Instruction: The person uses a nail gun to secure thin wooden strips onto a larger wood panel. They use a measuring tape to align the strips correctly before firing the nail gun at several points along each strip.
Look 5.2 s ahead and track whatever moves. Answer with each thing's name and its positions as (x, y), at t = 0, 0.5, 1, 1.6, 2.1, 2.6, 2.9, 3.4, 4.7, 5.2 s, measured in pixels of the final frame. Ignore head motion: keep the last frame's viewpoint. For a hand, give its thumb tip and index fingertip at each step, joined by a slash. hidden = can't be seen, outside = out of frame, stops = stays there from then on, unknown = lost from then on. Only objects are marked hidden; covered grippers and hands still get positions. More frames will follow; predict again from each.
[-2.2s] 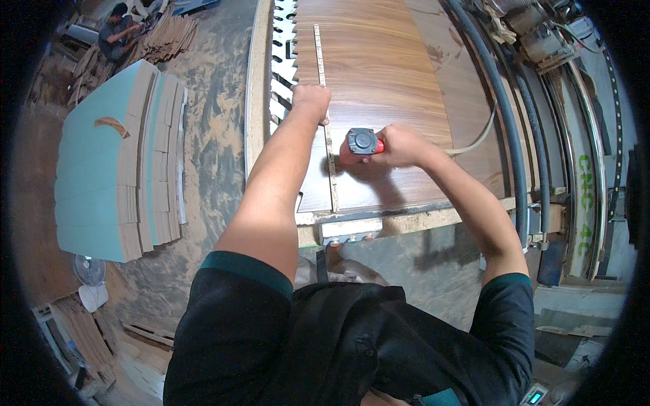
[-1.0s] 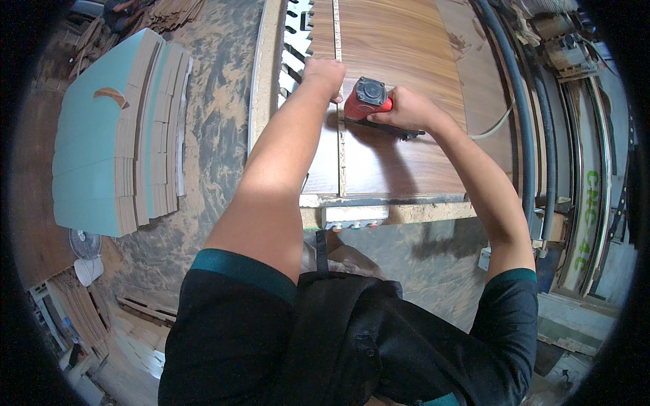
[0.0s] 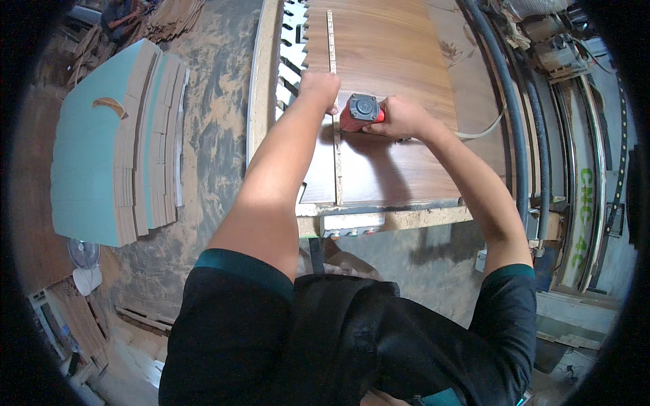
red pneumatic nail gun: (364, 114) (366, 90) (361, 92) (358, 93) (367, 83) (360, 73) (359, 72) (355, 72) (355, 55) (355, 44)
left hand: (332, 111)/(329, 86) (329, 110)/(327, 84) (328, 96)/(329, 86) (328, 106)/(332, 85) (331, 111)/(329, 85) (334, 115)/(328, 80) (335, 116)/(323, 91) (335, 116)/(321, 96) (332, 117)/(329, 87) (332, 116)/(332, 80)
right hand: (371, 130)/(385, 120) (369, 109)/(383, 102) (366, 110)/(380, 102) (366, 109)/(376, 99) (370, 101)/(385, 94) (363, 91)/(376, 86) (362, 89)/(376, 84) (364, 89)/(374, 80) (360, 71)/(371, 63) (357, 58)/(370, 54)

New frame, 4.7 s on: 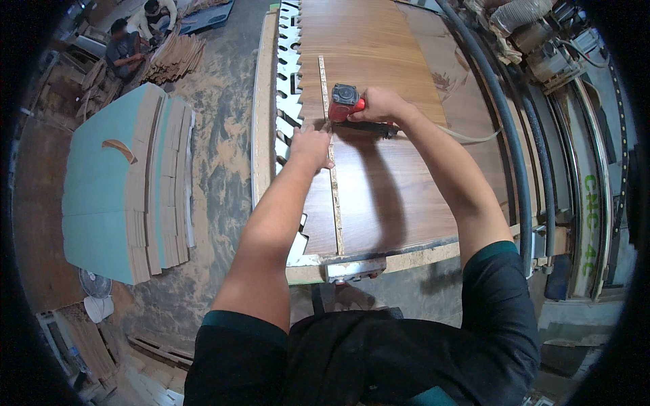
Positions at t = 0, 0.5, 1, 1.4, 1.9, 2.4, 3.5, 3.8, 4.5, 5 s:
red pneumatic nail gun: (347, 104) (347, 90) (347, 89) (350, 79) (346, 73) (343, 73) (340, 61) (340, 61) (343, 53) (339, 48)
right hand: (354, 119)/(364, 109) (350, 106)/(363, 99) (350, 105)/(361, 97) (353, 94)/(365, 89) (347, 87)/(363, 83) (347, 86)/(358, 80) (345, 73)/(356, 67) (343, 74)/(354, 67) (344, 66)/(360, 63) (341, 61)/(352, 55)

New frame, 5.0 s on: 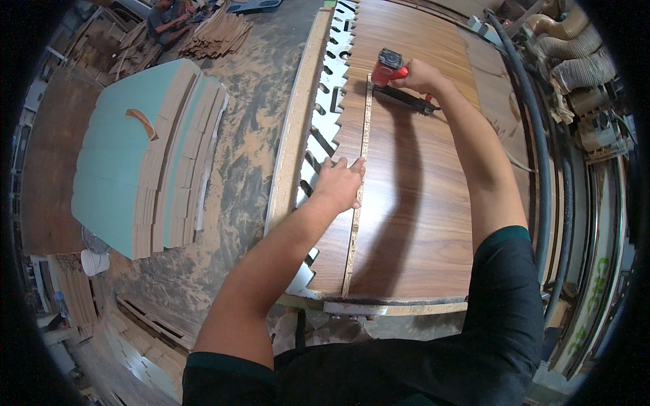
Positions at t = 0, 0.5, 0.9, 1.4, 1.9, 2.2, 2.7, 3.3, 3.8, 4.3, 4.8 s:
red pneumatic nail gun: (391, 70) (396, 68) (390, 59) (391, 56) (389, 55) (398, 60) (444, 196) (472, 334) (498, 331) (503, 307) (439, 286)
right hand: (391, 85)/(404, 81) (393, 82)/(409, 80) (390, 72)/(403, 70) (392, 69)/(404, 67) (393, 70)/(402, 67) (395, 74)/(409, 71) (458, 201)/(453, 179) (480, 336)/(481, 325) (486, 331)/(495, 324) (524, 309)/(500, 305) (468, 271)/(433, 281)

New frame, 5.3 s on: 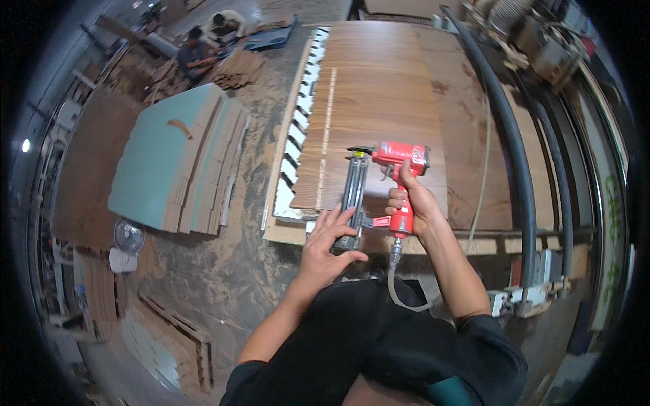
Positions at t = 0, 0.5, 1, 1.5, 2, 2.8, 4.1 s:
red pneumatic nail gun: (392, 177) (397, 185) (395, 184) (395, 192) (380, 202) (427, 218) (435, 164)
long thin wooden strip: (326, 135) (326, 135) (326, 135) (326, 135) (326, 135) (326, 135) (351, 147)
left hand: (366, 258)/(351, 234) (358, 263)/(354, 235) (357, 281)/(354, 259) (357, 287)/(357, 261) (349, 274)/(345, 241) (379, 238)/(404, 221) (360, 216)/(350, 207)
right hand: (409, 159)/(390, 172) (412, 169)/(392, 181) (404, 171)/(396, 185) (397, 173)/(394, 188) (386, 182)/(378, 196) (444, 201)/(428, 213) (439, 179)/(433, 155)

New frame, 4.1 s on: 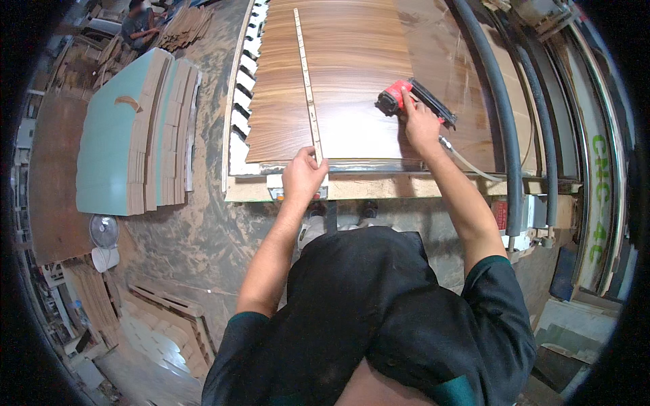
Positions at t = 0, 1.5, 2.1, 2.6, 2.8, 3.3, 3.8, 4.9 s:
long thin wooden strip: (308, 86) (353, 88) (353, 89) (353, 91) (355, 91) (354, 89) stops
left hand: (325, 162)/(313, 152) (347, 179)/(344, 151) (351, 117)/(346, 86) (355, 113)/(353, 86) (355, 113)/(355, 87) (346, 103)/(353, 86) (349, 106)/(355, 89) (357, 111)/(356, 88)
right hand: (412, 115)/(404, 89) (355, 125)/(359, 117) (363, 172)/(365, 145) (362, 164)/(363, 145) stops

